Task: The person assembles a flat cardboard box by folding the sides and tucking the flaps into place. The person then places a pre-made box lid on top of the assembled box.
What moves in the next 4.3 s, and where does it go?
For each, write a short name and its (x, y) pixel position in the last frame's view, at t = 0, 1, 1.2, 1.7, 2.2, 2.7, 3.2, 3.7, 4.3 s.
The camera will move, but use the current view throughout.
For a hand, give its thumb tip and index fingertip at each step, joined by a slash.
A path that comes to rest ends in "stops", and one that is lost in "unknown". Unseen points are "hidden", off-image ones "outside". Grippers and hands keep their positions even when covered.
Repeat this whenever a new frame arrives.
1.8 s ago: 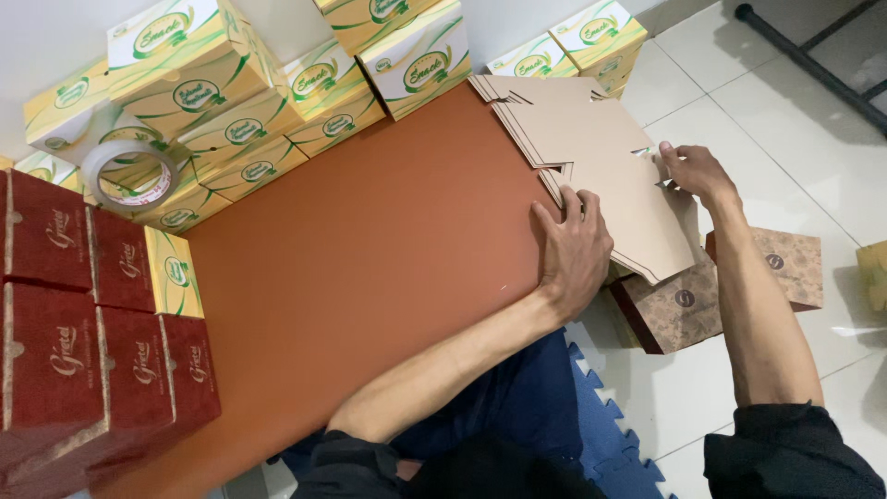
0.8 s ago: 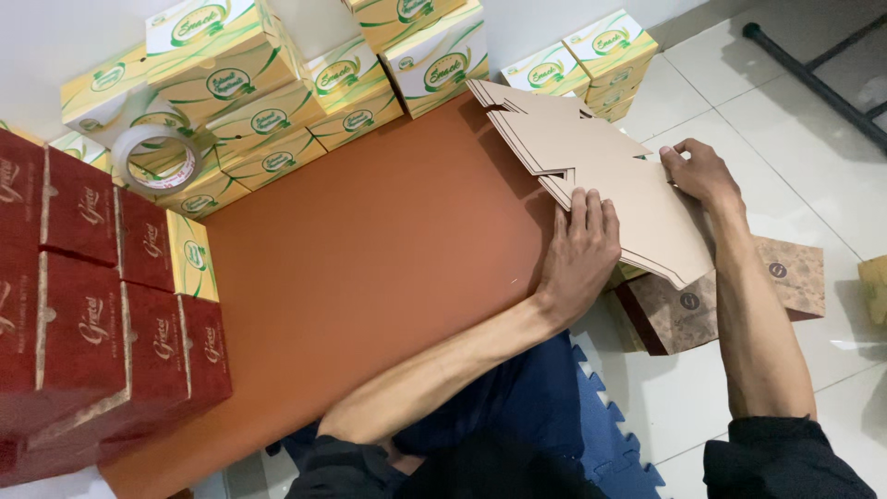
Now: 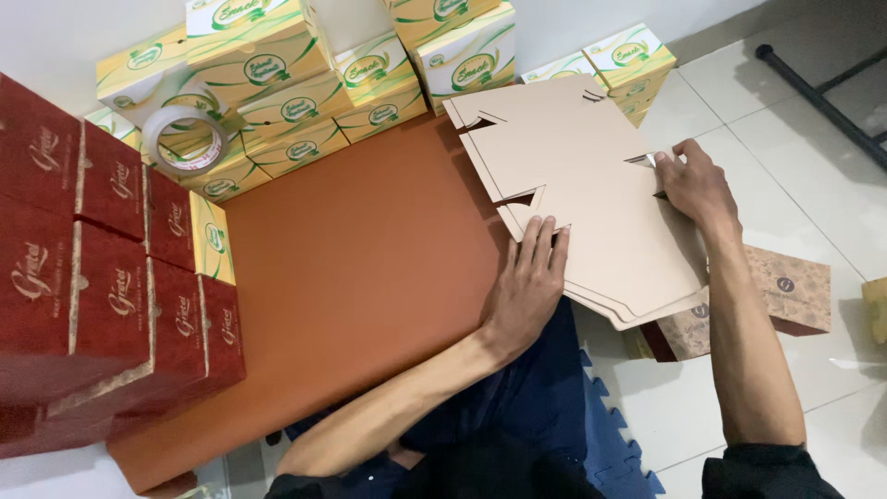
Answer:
stack of flat cardboard box blanks: (582, 198) (530, 213) (528, 213) (536, 213) (539, 213) (537, 216) (615, 210) (562, 219) (559, 210)
red and tan cardboard box blank: (583, 195) (534, 207) (532, 208) (540, 209) (540, 209) (537, 212) (498, 224) (382, 273) (360, 280)
left hand: (550, 262)/(565, 228) (466, 304)/(494, 259) (475, 267)/(456, 227) (484, 259)/(477, 222) (476, 259)/(474, 232) (483, 259)/(481, 235) (441, 270)/(438, 243) (328, 339)/(328, 314) (279, 347)/(295, 314)
right hand: (662, 155)/(671, 163) (603, 154)/(615, 146) (595, 159)/(607, 145) (612, 166)/(598, 145) (602, 147)/(612, 134) (603, 149)/(600, 135) (601, 151)/(604, 130) (601, 167)/(609, 134) (607, 161)/(608, 129)

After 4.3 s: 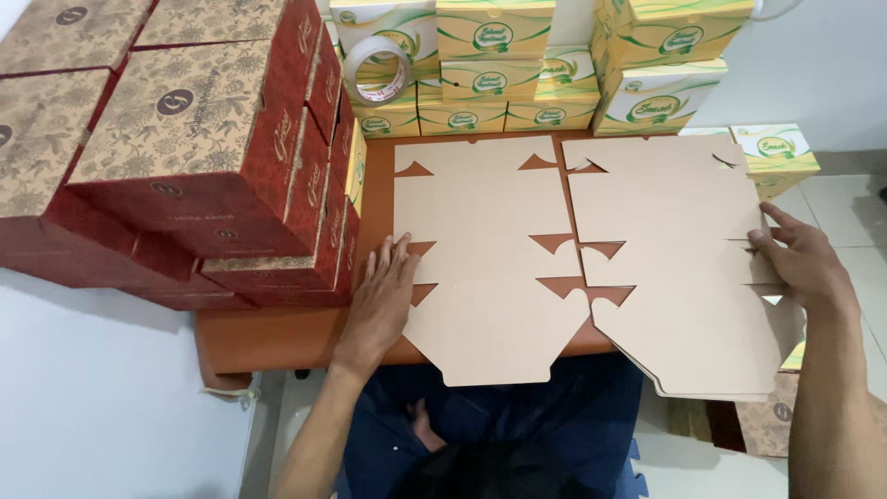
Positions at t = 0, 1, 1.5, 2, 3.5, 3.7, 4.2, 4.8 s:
left hand: (392, 285)/(416, 260) (447, 302)/(436, 255) (448, 295)/(435, 249) (478, 329)/(478, 280) (502, 337)/(501, 283) (503, 333)/(503, 281) (504, 331)/(500, 276) (410, 322)/(408, 287)
right hand: (754, 233)/(763, 203) (535, 361)/(540, 305) (544, 353)/(535, 303) (547, 342)/(545, 299) (542, 322)/(540, 278) (539, 324)/(538, 279) (519, 327)/(517, 286) (501, 327)/(502, 295)

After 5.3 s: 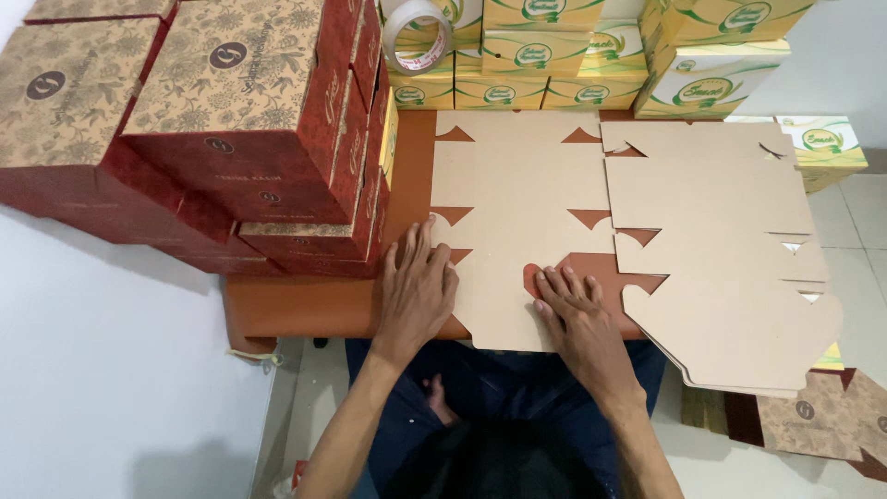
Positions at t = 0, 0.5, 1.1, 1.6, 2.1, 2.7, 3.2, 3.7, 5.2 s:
left hand: (448, 266)/(446, 267) (458, 344)/(463, 352) (484, 304)/(459, 272) (479, 311)/(476, 264) (511, 318)/(503, 275) (528, 332)/(510, 274) (541, 336)/(512, 269) (472, 305)/(471, 252) (503, 330)/(499, 332)
right hand: (533, 304)/(530, 275) (518, 368)/(532, 276) (530, 354)/(533, 284) (535, 355)/(532, 282) (525, 359)/(532, 281) (523, 357)/(531, 281) (524, 355)/(531, 281) (546, 340)/(555, 285) (547, 335)/(557, 333)

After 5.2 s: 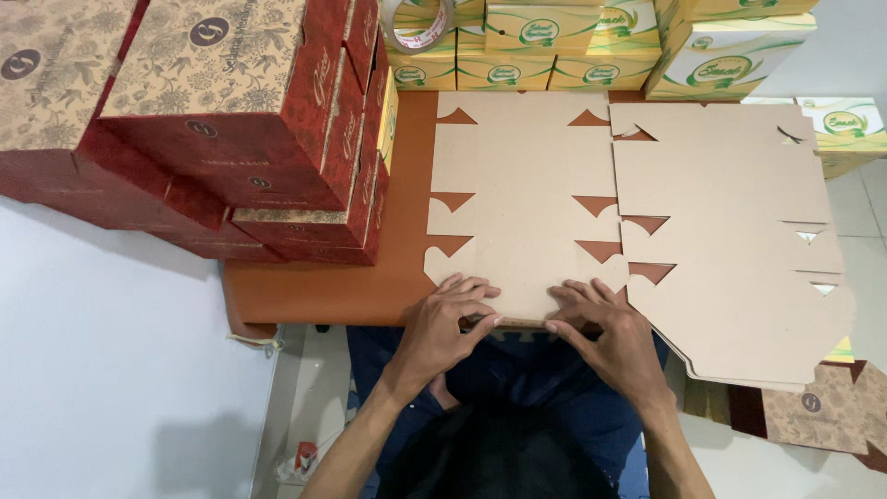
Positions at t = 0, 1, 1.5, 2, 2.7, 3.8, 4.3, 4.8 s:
left hand: (502, 319)/(499, 320) (503, 327)/(520, 315) (500, 326)/(518, 315) (491, 324)/(511, 313) (498, 347)/(512, 313) (531, 271)/(528, 226) stops
right hand: (548, 324)/(557, 322) (551, 337)/(534, 317) (560, 338)/(535, 315) (558, 335)/(528, 316) (541, 339)/(525, 310) (602, 212)/(573, 192) (595, 187)/(582, 179) (581, 192)/(602, 159)

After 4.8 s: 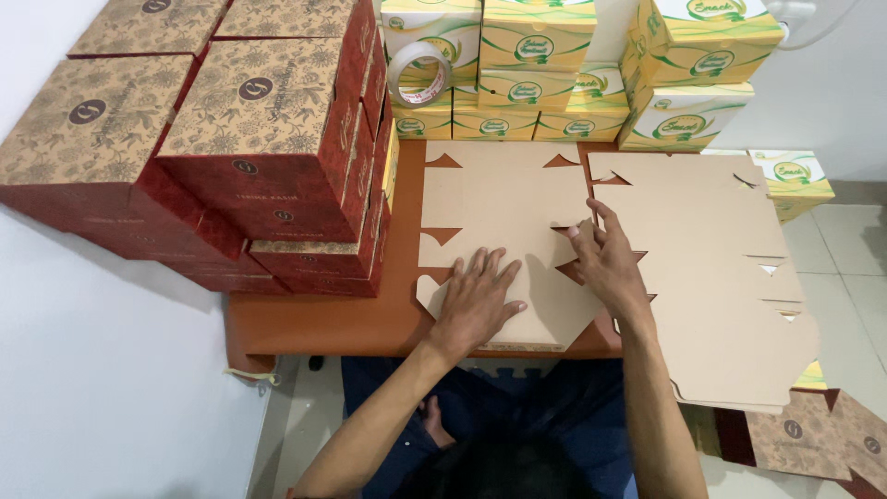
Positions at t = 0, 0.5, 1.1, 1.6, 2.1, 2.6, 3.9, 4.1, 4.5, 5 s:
red and tan cardboard box blank: (504, 243) (505, 241) (508, 240) (509, 239) (509, 238) (511, 239) (509, 247) (507, 247) (512, 276) (520, 274)
left hand: (524, 304)/(520, 263) (524, 307)/(520, 265) (505, 311)/(510, 281) (439, 264)/(443, 239) (452, 227)/(443, 229) (458, 253)/(428, 210) (464, 273)/(475, 199) (447, 276)/(473, 230) (429, 277)/(448, 279) (461, 287)/(457, 275)
right hand: (568, 231)/(584, 203) (530, 239)/(552, 211) (502, 257)/(524, 226) (500, 272)/(516, 240) (507, 268)/(519, 242) (508, 270)/(518, 242) (545, 266)/(545, 214) (578, 259)/(554, 234) (606, 305)/(577, 263) (585, 312)/(584, 284)

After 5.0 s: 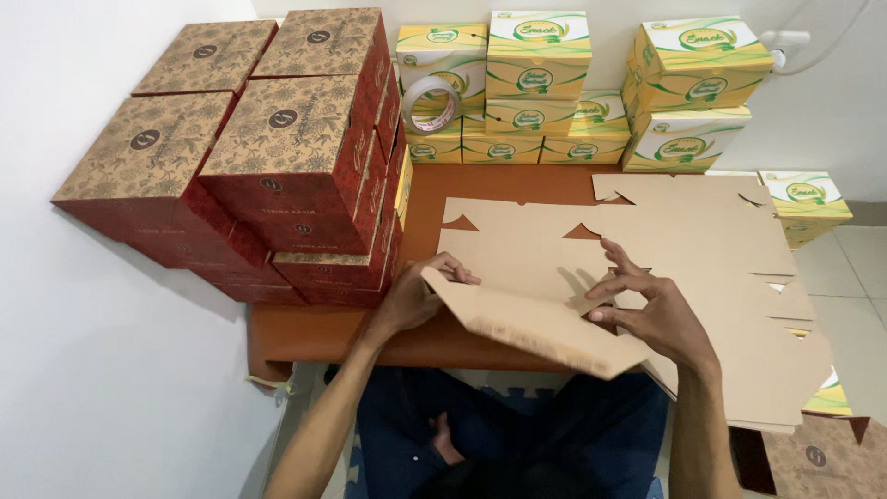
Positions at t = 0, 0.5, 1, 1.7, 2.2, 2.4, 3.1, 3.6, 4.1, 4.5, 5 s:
red and tan cardboard box blank: (524, 284) (517, 237) (519, 243) (519, 240) (515, 241) (515, 242) (515, 242) (514, 246) (516, 246) stops
left hand: (468, 296)/(464, 285) (472, 274)/(464, 267) (462, 275)/(462, 269) (469, 268)/(451, 237) (472, 278)/(482, 267) (488, 293)/(494, 273) (517, 317)/(521, 285) (517, 313)/(520, 285) (486, 272)/(457, 229) (488, 278)/(452, 197) (488, 275)/(447, 191)
right hand: (588, 321)/(586, 294) (577, 270)/(617, 233) (561, 266)/(606, 239) (522, 277)/(519, 261) (521, 283)/(510, 264) (521, 284)/(511, 264) (524, 287)/(515, 264) (536, 291)/(516, 265) (570, 243)/(568, 203) (553, 270)/(560, 195) (557, 260)/(578, 218)

